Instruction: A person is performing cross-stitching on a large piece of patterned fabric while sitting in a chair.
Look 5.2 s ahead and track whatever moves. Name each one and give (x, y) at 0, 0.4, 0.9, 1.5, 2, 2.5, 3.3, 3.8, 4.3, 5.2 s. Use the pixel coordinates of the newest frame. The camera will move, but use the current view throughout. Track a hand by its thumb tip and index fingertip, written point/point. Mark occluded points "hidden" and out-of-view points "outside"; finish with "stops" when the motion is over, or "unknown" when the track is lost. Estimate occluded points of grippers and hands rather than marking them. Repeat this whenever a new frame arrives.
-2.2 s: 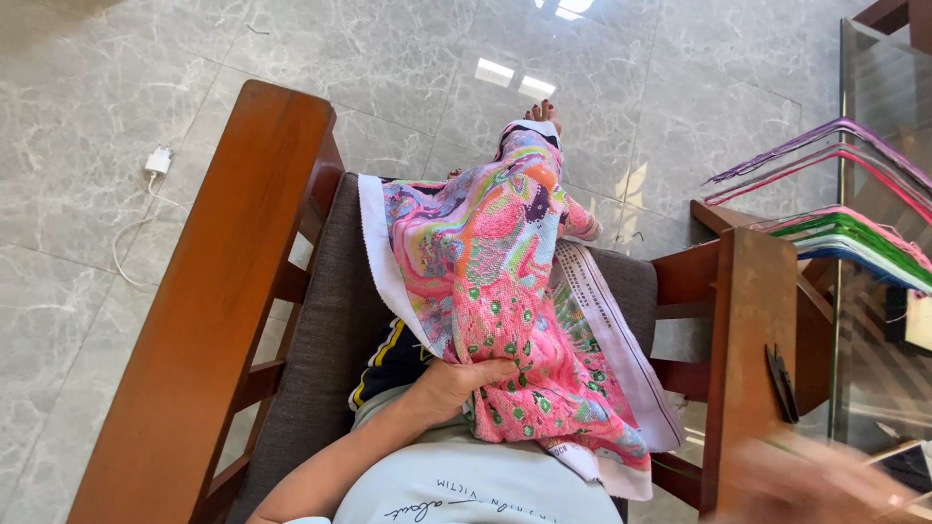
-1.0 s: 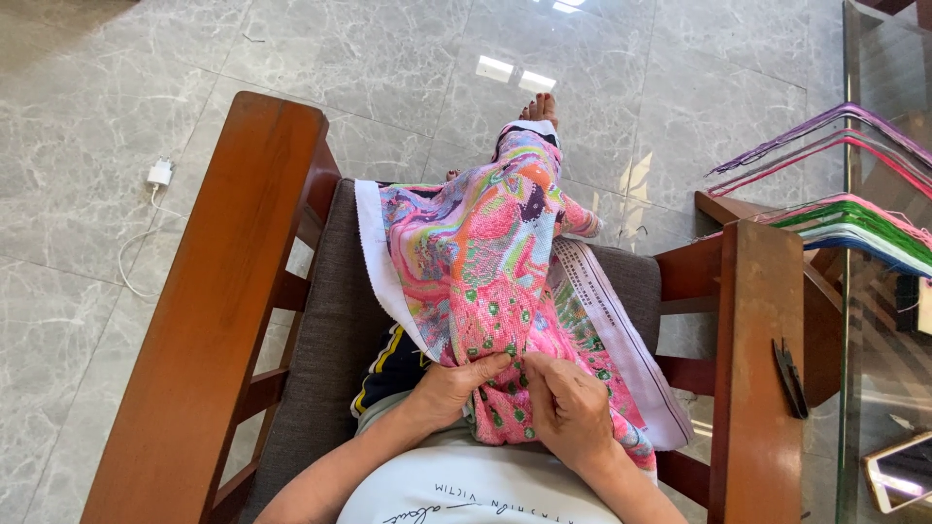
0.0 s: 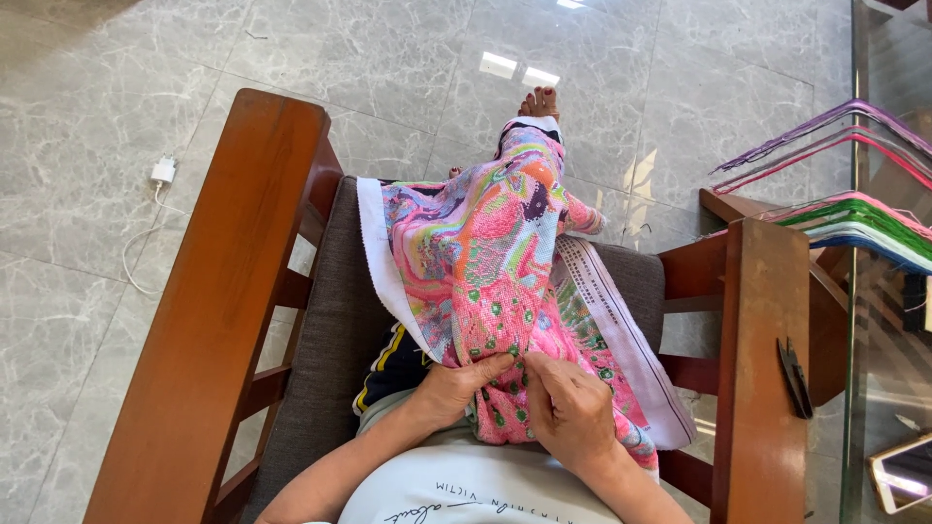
needle with green thread: (523, 355) (524, 355) (526, 353) (519, 353) (517, 352) (526, 360) (769, 137) (689, 271) (521, 345) (520, 347)
left hand: (512, 358)/(509, 322) (516, 360)/(515, 333) (517, 357)/(512, 328) (507, 348)/(514, 339) (511, 347)/(512, 336) (524, 371)/(525, 352) (515, 372)/(510, 341) (511, 361)/(510, 329) (503, 355)/(511, 334) (506, 355)/(504, 316)
right hand: (536, 369)/(529, 359) (543, 372)/(532, 373) (535, 369)/(530, 357) (529, 368)/(520, 363) (528, 361)/(522, 365) (533, 359)/(535, 353) (834, 135)/(777, 168) (899, 207)/(852, 222) (537, 364)/(525, 354) (535, 360)/(524, 350)

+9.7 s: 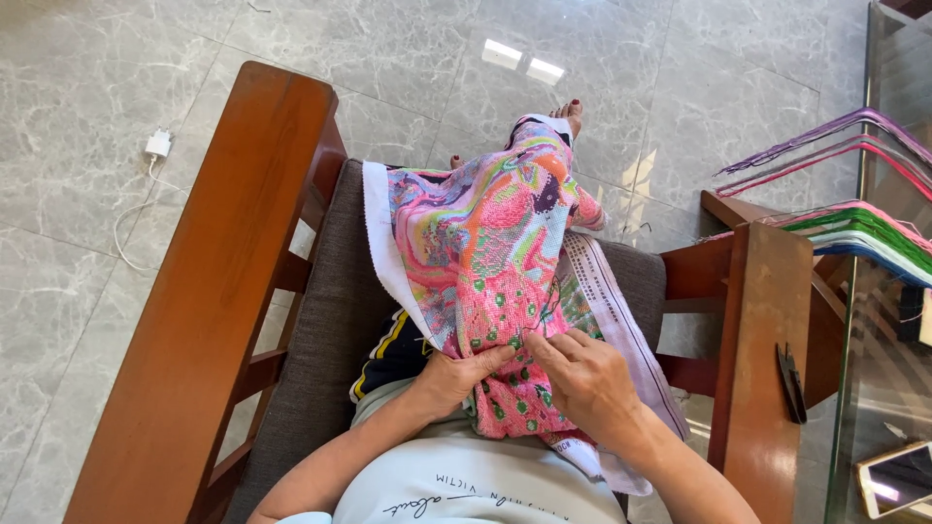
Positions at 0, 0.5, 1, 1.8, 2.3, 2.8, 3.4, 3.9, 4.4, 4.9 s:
needle with green thread: (523, 336) (521, 336) (521, 336) (511, 353) hidden hidden (523, 355) (522, 352) stops
left hand: (515, 350)/(519, 316) (512, 348)/(515, 312) (519, 342)/(515, 311) (527, 366)/(522, 340) (512, 347)/(507, 315) (521, 363)/(520, 338) (516, 364)/(519, 345) (515, 363)/(518, 344) (513, 356)/(511, 333) (504, 345)/(509, 333)
right hand: (550, 350)/(526, 335) (546, 347)/(527, 341) (535, 346)/(513, 340) (522, 368)/(513, 353) unknown

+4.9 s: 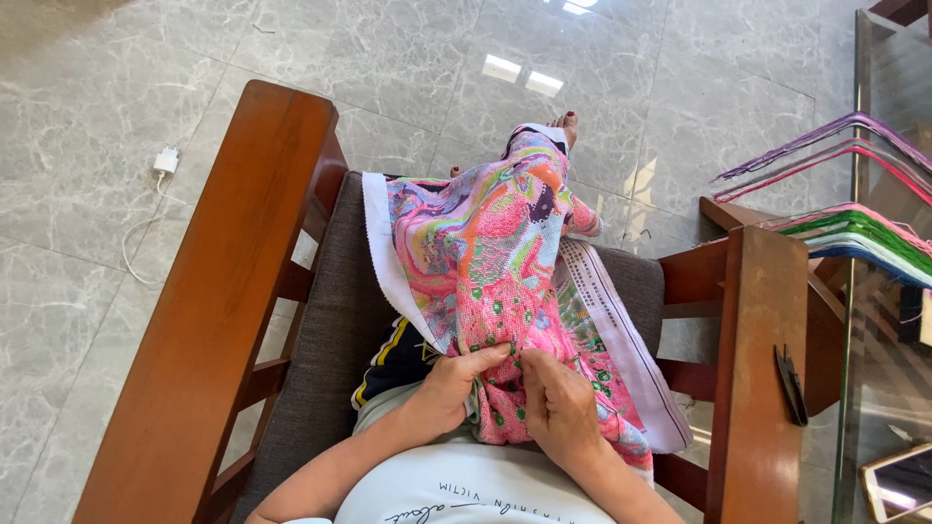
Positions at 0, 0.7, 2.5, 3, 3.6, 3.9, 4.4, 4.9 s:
needle with green thread: (518, 354) (524, 362) (579, 326) (525, 345) (521, 347) (525, 345) (523, 345) (516, 352)
left hand: (506, 349)/(511, 337) (515, 360)/(516, 330) (506, 351)/(507, 316) (507, 351)/(506, 315) (508, 354)/(504, 315) (509, 353)/(507, 317) stops
right hand: (530, 367)/(523, 359) (530, 362)/(533, 368) (603, 336)/(598, 328) (540, 360)/(529, 343) (543, 363)/(527, 345) (538, 358)/(530, 345) (535, 357)/(527, 342) (538, 353)/(535, 354)

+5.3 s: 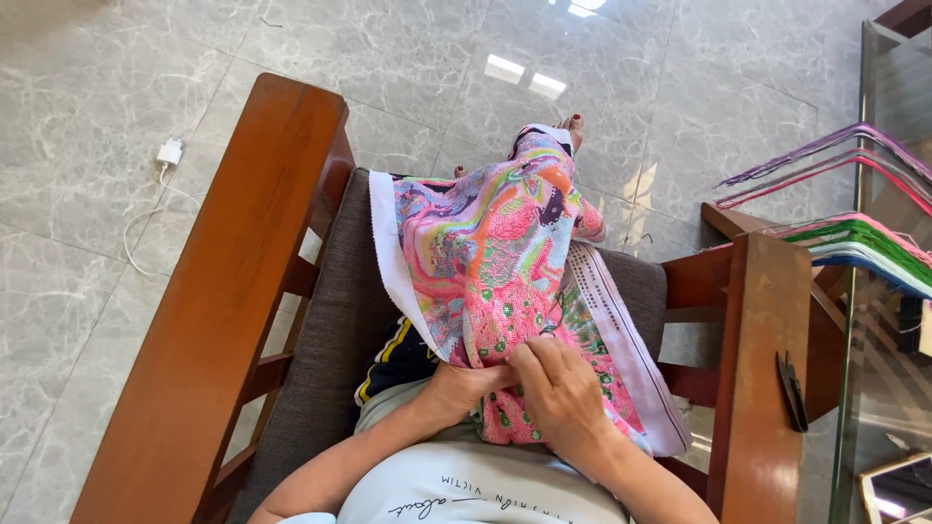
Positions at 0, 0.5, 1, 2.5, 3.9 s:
left hand: (527, 368)/(524, 343) (518, 367)/(517, 334) (523, 366)/(520, 338) (521, 367)/(524, 345) (505, 342)/(505, 340)

